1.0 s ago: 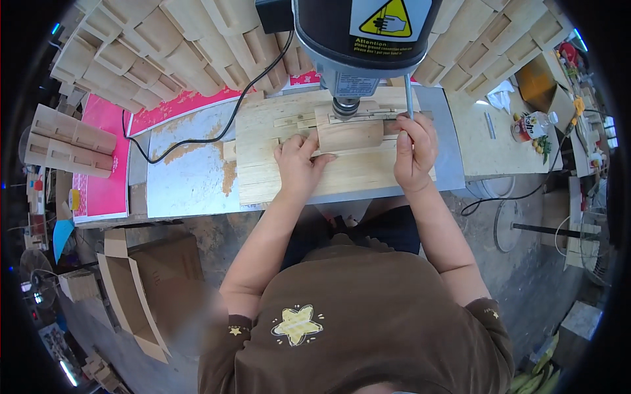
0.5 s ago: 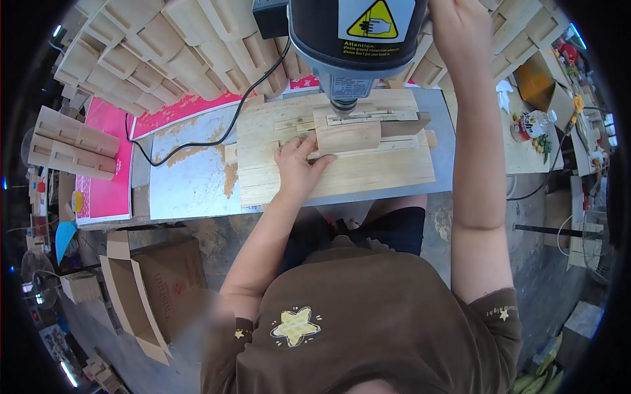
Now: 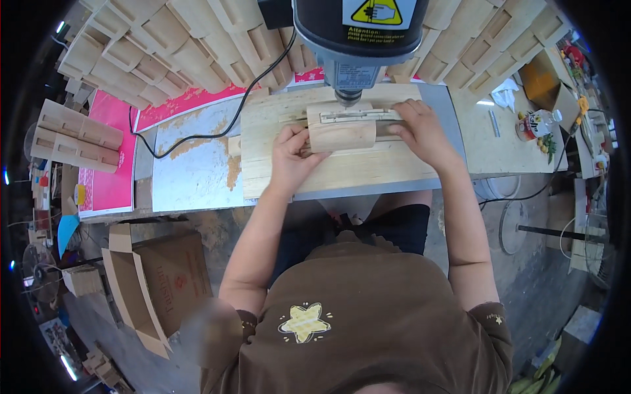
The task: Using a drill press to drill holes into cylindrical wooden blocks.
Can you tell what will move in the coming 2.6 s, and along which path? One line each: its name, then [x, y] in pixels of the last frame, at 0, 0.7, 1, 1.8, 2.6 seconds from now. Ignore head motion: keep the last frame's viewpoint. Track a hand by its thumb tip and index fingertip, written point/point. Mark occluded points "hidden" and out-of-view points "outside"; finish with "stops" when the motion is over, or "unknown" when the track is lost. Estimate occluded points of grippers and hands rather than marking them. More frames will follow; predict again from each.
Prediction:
rounded wooden block: [341, 132] [292, 176] [295, 175] [352, 150] [333, 129]
wooden drilling jig with guide strip: [382, 118] [374, 155] [375, 157] [388, 137] [376, 116]
left hand: [330, 156]/[318, 135] [268, 168]/[271, 180] [269, 163]/[273, 175] [335, 183]/[315, 156] [316, 156]/[307, 131]
right hand: [393, 127]/[397, 111] [402, 159]/[405, 141] [400, 161]/[404, 144] [402, 148]/[406, 128] outside

